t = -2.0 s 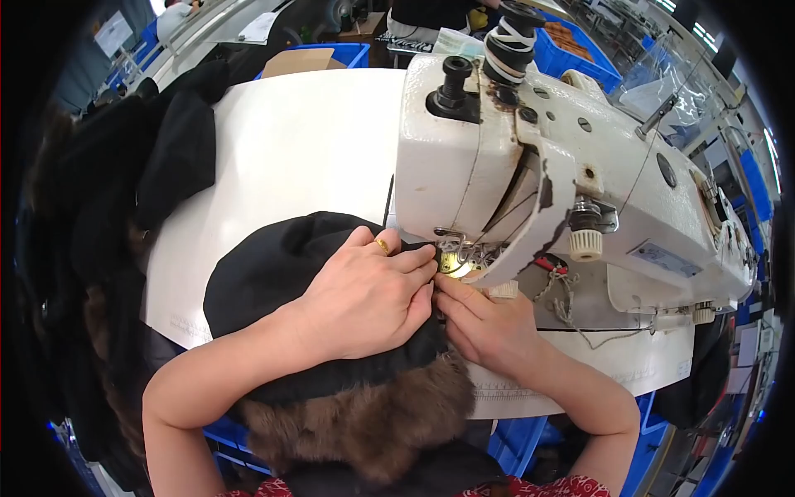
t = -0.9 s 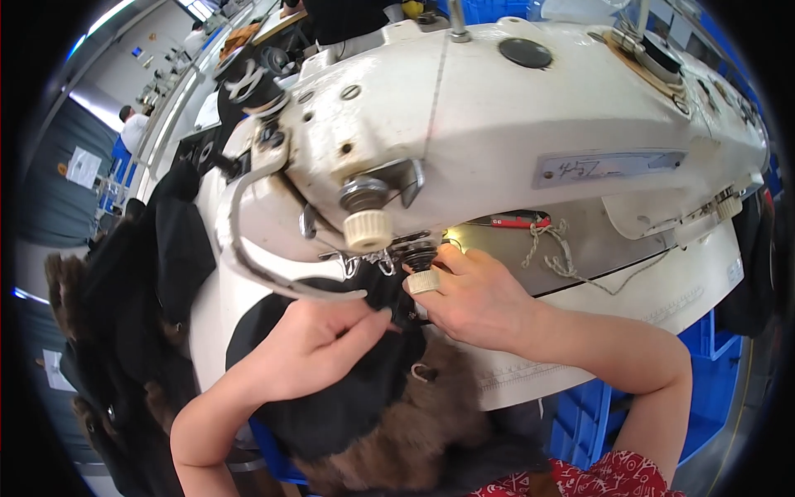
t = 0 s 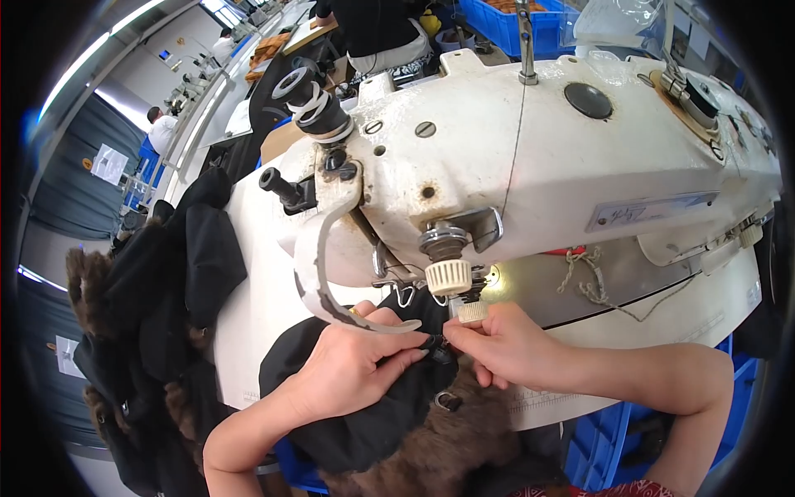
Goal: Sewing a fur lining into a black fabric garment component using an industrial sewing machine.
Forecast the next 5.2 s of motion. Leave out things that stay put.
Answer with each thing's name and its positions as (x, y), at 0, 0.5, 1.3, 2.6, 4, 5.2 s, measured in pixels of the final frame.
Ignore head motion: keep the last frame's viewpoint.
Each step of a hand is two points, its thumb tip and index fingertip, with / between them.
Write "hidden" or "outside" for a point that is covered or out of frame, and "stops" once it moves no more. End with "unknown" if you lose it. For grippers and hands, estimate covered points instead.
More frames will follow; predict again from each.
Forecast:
black bag with brown fur trim: (391, 410) (377, 414) (380, 405) (430, 407) (408, 412) (413, 413)
left hand: (416, 360)/(427, 338) (419, 364)/(428, 333) (425, 358)/(431, 333) (443, 325)/(444, 307) (450, 354)/(443, 330) (447, 321)/(448, 305)
right hand: (452, 333)/(450, 353) (437, 376)/(438, 349) (448, 327)/(462, 356) (467, 320)/(490, 339) (476, 398)/(479, 344) (502, 389)/(499, 327)

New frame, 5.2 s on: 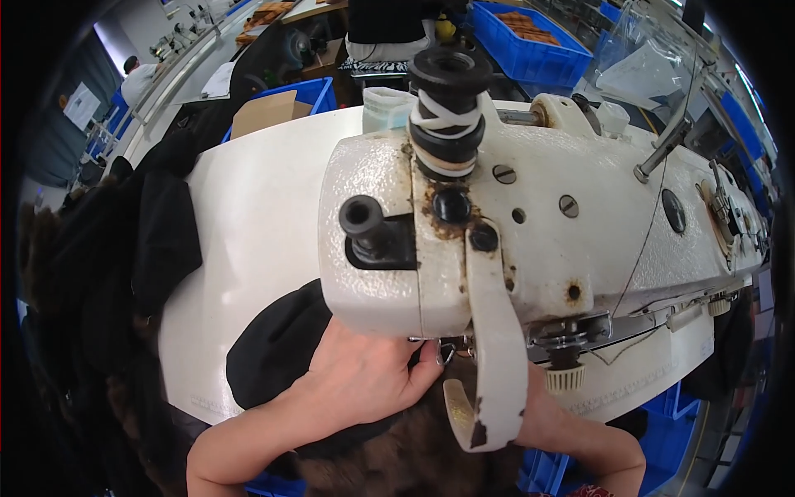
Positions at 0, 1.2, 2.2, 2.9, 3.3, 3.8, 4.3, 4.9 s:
black bag with brown fur trim: (360, 422) (382, 400) (604, 439) stops
left hand: (434, 354)/(434, 336) outside/(406, 484) (346, 465)/(350, 474) (266, 458)/(257, 458) (235, 450)/(228, 449) (256, 435)/(251, 430) (275, 440)/(271, 435) (313, 453)/(311, 449)
right hand: (468, 415)/(474, 357) (448, 454)/(430, 406) (561, 465)/(564, 458) (424, 408)/(411, 401) (398, 393)/(391, 381) (394, 399)/(386, 387) unknown

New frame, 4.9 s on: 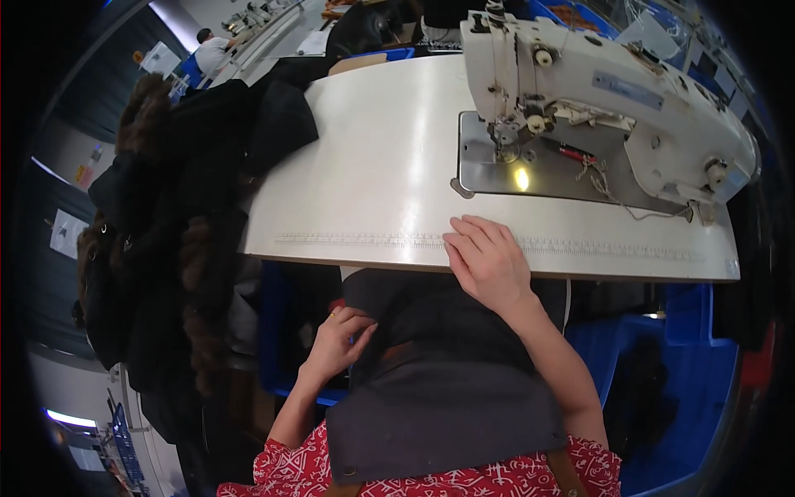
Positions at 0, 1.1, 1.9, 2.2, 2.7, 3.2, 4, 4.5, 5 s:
black bag with brown fur trim: (134, 168) (134, 168) (131, 165) (88, 160) (294, 127) (391, 181) (395, 185) (400, 195) (398, 200)
left hand: (373, 326)/(374, 320) (462, 329)/(456, 319) (139, 176)/(132, 178) (68, 168)/(69, 177) (223, 146)/(251, 143) (340, 218)/(365, 224) (427, 275)/(413, 243) (431, 291)/(422, 263) (404, 276)/(399, 255)
right hand: (456, 249)/(457, 237) (479, 267)/(474, 254) (489, 272)/(477, 253) (485, 273)/(475, 253) (473, 284)/(463, 264) (403, 187)/(388, 154) (389, 209)/(385, 197) (407, 135)/(404, 121) (399, 202)/(373, 166)

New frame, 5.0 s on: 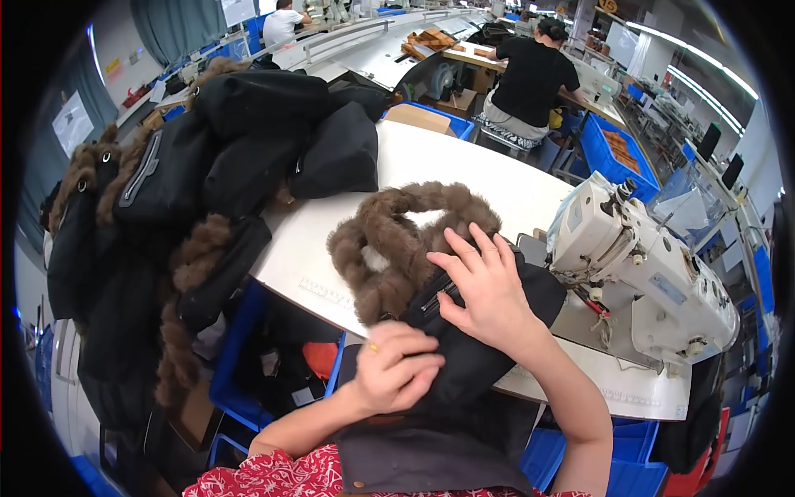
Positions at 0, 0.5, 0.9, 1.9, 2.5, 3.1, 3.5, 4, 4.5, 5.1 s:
black bag with brown fur trim: (457, 304) (454, 307) (456, 307) (442, 330) (440, 330) (446, 299) (486, 289) (475, 295) (458, 296) (449, 282)
left hand: (435, 373)/(441, 356) (445, 360)/(433, 349) (453, 339)/(442, 322) (409, 331)/(389, 322) (422, 361)/(396, 349) (422, 260)/(411, 269) (449, 303)/(466, 287) (438, 312)/(439, 314) (427, 293)/(439, 275) (432, 276)/(442, 253)
right hand: (446, 298)/(439, 257) (478, 274)/(475, 226) (486, 277)/(485, 241) (487, 311)/(485, 276) (460, 306)/(464, 254) (413, 387)/(420, 344) (452, 313)/(482, 293) (451, 314)/(473, 275) (436, 307)/(463, 243) (389, 337)/(375, 313)

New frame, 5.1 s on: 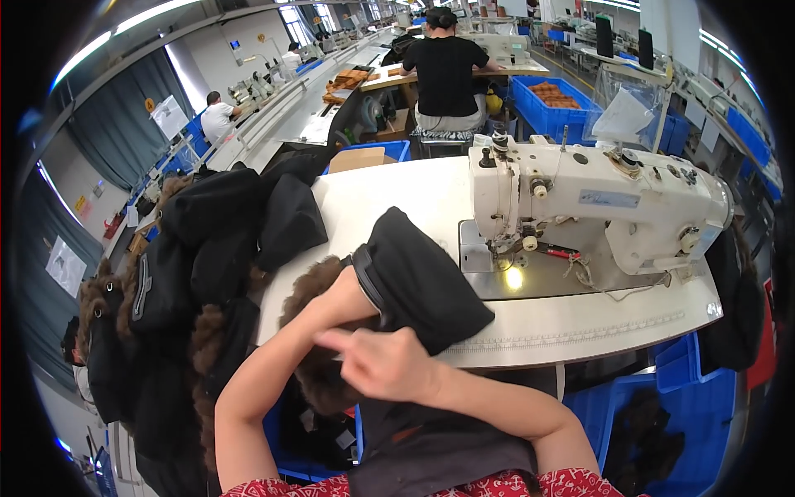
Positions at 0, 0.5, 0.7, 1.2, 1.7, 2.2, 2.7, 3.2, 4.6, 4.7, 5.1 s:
black bag with brown fur trim: (397, 292) (400, 303) (384, 310) (381, 322) (365, 351) (363, 357) (363, 359) (365, 353) (359, 360) (358, 360) (367, 351)
left hand: (393, 293)/(396, 270) (356, 276)/(385, 275) (339, 284)/(380, 296) (344, 288)/(395, 320) (366, 354)/(385, 332) (359, 355)/(372, 334) (332, 323)/(378, 331) (345, 314)/(381, 313) (364, 402)/(377, 363) (329, 387)/(370, 343) (344, 365)/(380, 346)
right hand: (353, 354)/(327, 337) (392, 303)/(382, 276) (366, 327)/(356, 286) (369, 339)/(358, 331) (419, 310)/(425, 276) (377, 345)/(360, 310) (378, 324)/(378, 299) (372, 336)/(382, 295) (374, 346)/(384, 307) (361, 374)/(374, 312) (374, 365)/(358, 322)

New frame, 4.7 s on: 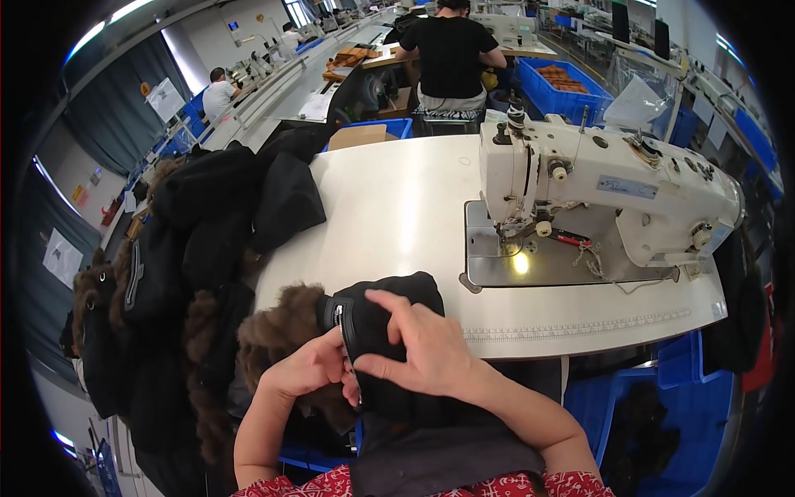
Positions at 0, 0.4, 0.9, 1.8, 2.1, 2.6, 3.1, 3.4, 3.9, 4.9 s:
black bag with brown fur trim: (360, 348) (370, 338) (362, 326) (390, 346) (385, 339) (376, 341) (370, 340) (381, 315) (401, 324) (402, 356)
left hand: (330, 379)/(374, 330) (345, 354)/(384, 331) (365, 330)/(366, 318) (413, 339)/(420, 319) (425, 328)/(430, 306) (406, 356)/(409, 339) (370, 349)/(374, 339) (380, 336)/(383, 328) (395, 345)/(418, 317) (415, 408)/(427, 408)
right hand: (363, 363)/(378, 297) (377, 353)/(361, 307) (347, 367)/(333, 341) (441, 320)/(447, 273) (428, 326)/(444, 262) (447, 301)/(435, 312) (433, 302)/(423, 339) (418, 408)/(457, 414) (408, 369)/(423, 369) (415, 409)/(414, 385)

